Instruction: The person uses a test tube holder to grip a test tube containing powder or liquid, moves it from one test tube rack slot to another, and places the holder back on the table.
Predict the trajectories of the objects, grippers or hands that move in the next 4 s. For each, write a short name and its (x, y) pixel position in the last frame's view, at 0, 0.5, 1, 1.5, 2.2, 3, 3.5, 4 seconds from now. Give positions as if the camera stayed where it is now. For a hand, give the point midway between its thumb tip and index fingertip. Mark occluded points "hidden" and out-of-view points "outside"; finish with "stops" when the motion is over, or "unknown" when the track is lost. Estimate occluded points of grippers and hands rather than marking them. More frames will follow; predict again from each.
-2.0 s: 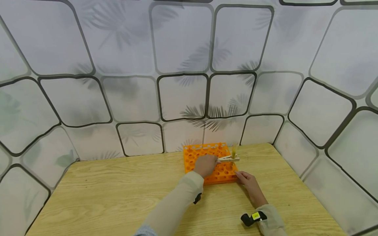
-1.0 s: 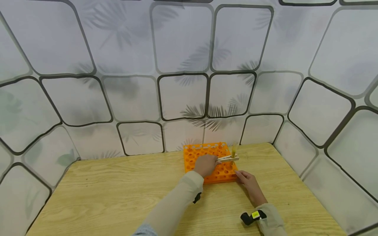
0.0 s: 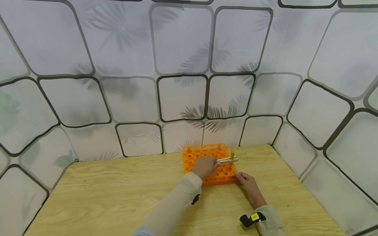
wooden test tube holder: (227, 160) (227, 160) (227, 160) (227, 160) (227, 159) (228, 155) (226, 152) (225, 148)
test tube with yellow contents: (232, 156) (232, 156) (232, 156) (232, 156) (232, 155) (232, 151) (231, 148) (230, 145)
left hand: (216, 167) (216, 166) (216, 167) (217, 166) (217, 165) (217, 161) (215, 157) (214, 154)

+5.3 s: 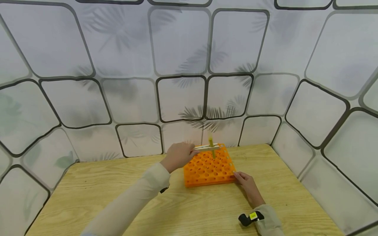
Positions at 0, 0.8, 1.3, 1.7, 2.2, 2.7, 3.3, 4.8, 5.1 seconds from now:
wooden test tube holder: (207, 148) (201, 149) (199, 151) (197, 152) (193, 152) (191, 152) (186, 153) (180, 156) (179, 157)
test tube with yellow contents: (211, 144) (206, 146) (203, 148) (202, 148) (198, 148) (195, 148) (191, 148) (184, 152) (184, 153)
left hand: (195, 154) (188, 157) (187, 159) (185, 159) (182, 160) (179, 160) (176, 160) (169, 165) (169, 165)

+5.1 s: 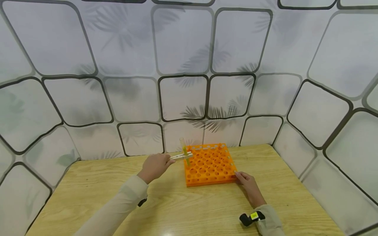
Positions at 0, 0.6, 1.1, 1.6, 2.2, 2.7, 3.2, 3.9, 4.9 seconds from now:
wooden test tube holder: (181, 156) (180, 158) (181, 159) (182, 160) (182, 162) stops

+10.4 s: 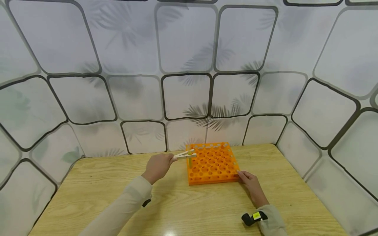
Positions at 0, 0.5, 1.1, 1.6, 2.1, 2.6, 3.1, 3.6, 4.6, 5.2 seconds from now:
wooden test tube holder: (184, 155) (184, 153) (184, 152) (184, 149) (183, 147) (183, 145) (182, 145) (181, 144) (175, 144) (169, 144)
left hand: (173, 162) (173, 161) (173, 159) (172, 158) (173, 156) (172, 154) (171, 153) (170, 154) (165, 155) (160, 153)

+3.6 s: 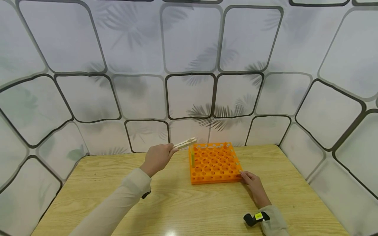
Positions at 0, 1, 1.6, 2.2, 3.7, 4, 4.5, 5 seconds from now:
wooden test tube holder: (184, 144) (178, 143) (172, 144) (164, 149) (145, 160) (142, 163) (134, 167) (128, 170)
left hand: (173, 153) (168, 154) (164, 152) (159, 154) (140, 166) (136, 170) (128, 174) (122, 179)

